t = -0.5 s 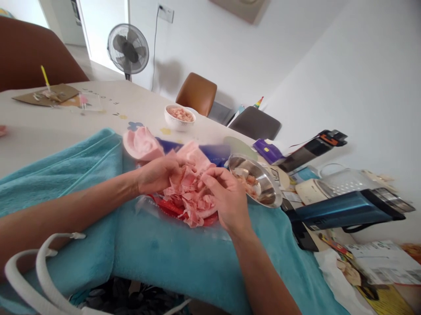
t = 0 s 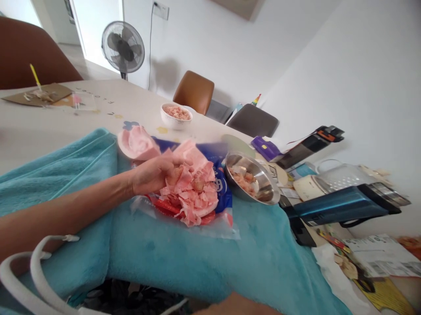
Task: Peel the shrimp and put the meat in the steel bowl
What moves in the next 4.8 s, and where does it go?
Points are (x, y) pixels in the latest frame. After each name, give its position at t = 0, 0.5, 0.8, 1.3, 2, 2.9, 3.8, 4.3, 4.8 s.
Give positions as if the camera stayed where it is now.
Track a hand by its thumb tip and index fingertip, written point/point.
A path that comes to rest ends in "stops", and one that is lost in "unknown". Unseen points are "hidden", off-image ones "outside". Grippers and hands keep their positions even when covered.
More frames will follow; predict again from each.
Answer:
pink shrimp: (182, 167) (181, 169) (185, 174) (184, 176) (191, 179) (195, 174) (195, 177) (191, 175) (190, 177)
left hand: (176, 178)/(191, 166) (176, 180)/(194, 165) (179, 184)/(201, 163) (178, 181)/(201, 157) (197, 187)/(197, 170) (189, 178)/(193, 174) (193, 183)/(193, 178) (193, 178)/(191, 180) (193, 183)/(191, 183)

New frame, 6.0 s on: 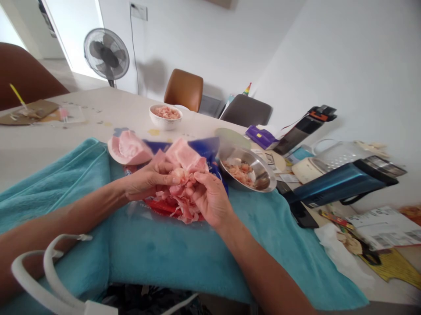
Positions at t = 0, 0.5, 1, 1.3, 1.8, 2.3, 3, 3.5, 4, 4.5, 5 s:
left hand: (182, 181)/(177, 184) (187, 184)/(184, 177) (183, 187)/(178, 185) (184, 189)/(181, 188) (180, 187)/(166, 187) (177, 184)/(164, 187) (184, 178)/(182, 181) (187, 178)/(183, 181) (183, 180)/(179, 181) (182, 175)/(179, 179) (182, 180)/(179, 180)
right hand: (194, 174)/(191, 172) (187, 174)/(186, 173) (184, 178)/(184, 178) (187, 181)/(183, 178) (186, 181)/(182, 178) (187, 178)/(182, 173) (196, 173)/(192, 171) (186, 176)/(180, 172) (184, 181)/(175, 175) (191, 175)/(187, 170) (183, 180)/(181, 177)

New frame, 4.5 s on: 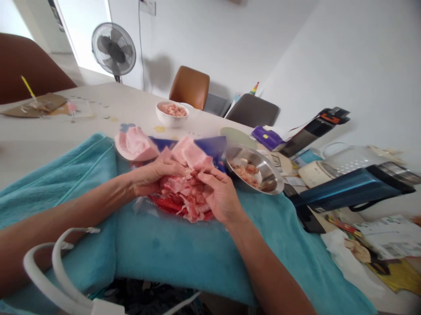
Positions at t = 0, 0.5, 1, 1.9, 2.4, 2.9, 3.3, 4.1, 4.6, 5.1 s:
pink shrimp: (191, 172) (188, 175) (187, 180) (189, 173) (184, 171) (184, 168) (187, 173) stops
right hand: (199, 174)/(196, 169) (191, 179)/(188, 176) (188, 186)/(187, 183) (198, 177)/(197, 174) unknown

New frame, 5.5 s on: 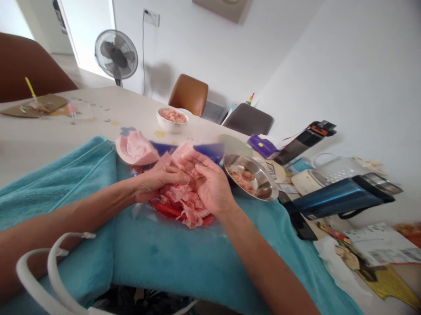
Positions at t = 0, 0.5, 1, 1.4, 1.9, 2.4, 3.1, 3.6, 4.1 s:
pink shrimp: (191, 178) (193, 175) (181, 176) (184, 176) (186, 180) (188, 181) (183, 177) stops
left hand: (193, 181)/(194, 182) (191, 175)/(184, 179) (187, 179)/(188, 179) (186, 183)/(194, 175) (185, 187)/(204, 173) (187, 188)/(200, 171) (182, 182)/(182, 182) (180, 185)/(186, 183) (176, 183)/(185, 182)
right hand: (195, 165)/(195, 153) (203, 163)/(200, 156) (268, 150)/(254, 156) (215, 168)/(210, 167) (190, 182)/(188, 176) (195, 176)/(194, 181) (201, 176)/(200, 185) (211, 173)/(208, 181) (211, 177)/(209, 176)

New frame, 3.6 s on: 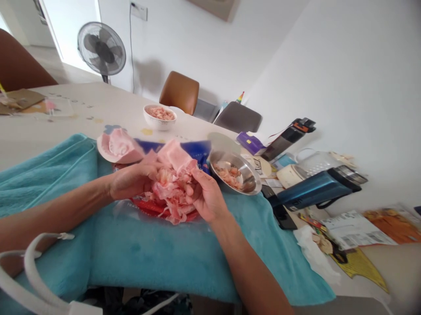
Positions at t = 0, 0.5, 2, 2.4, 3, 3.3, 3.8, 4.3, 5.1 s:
pink shrimp: (164, 176) (163, 176) (166, 174) (168, 176) (174, 179) (174, 179) (174, 179) (175, 179) (170, 173)
left hand: (161, 181)/(168, 179) (157, 179)/(166, 178) (162, 179)/(165, 177) (163, 181)/(177, 170) (173, 183)/(175, 177) (171, 184)/(174, 176) (173, 182)/(174, 175) (173, 182)/(174, 177) (169, 174)/(170, 172)
right hand: (192, 168)/(190, 176) (192, 172)/(191, 171) (246, 159)/(240, 156) (195, 173)/(190, 171) (177, 185)/(179, 185) (180, 185)/(181, 186) (178, 185)/(181, 176) (180, 181)/(182, 185) (191, 175)/(193, 179)

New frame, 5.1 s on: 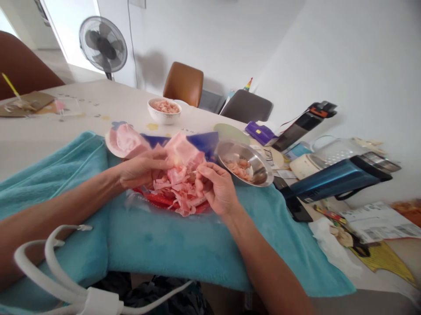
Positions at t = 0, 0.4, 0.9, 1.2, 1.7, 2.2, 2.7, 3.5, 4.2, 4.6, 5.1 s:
pink shrimp: (178, 166) (177, 171) (177, 173) (178, 175) (180, 169) stops
left hand: (177, 167)/(177, 165) (176, 176)/(178, 173) (176, 178)/(177, 174) (175, 178)/(180, 173) (179, 171)/(179, 166) (182, 174)/(179, 166) (179, 171)/(182, 170) (182, 174)/(183, 171) stops
right hand: (199, 168)/(200, 172) (205, 165)/(203, 173) (240, 152)/(239, 154) (247, 156)/(246, 159) (206, 161)/(204, 157) (182, 174)/(187, 178) (185, 177)/(188, 183) (197, 170)/(196, 164) (187, 172)/(187, 172) (186, 170)/(187, 173) (188, 170)/(187, 176)

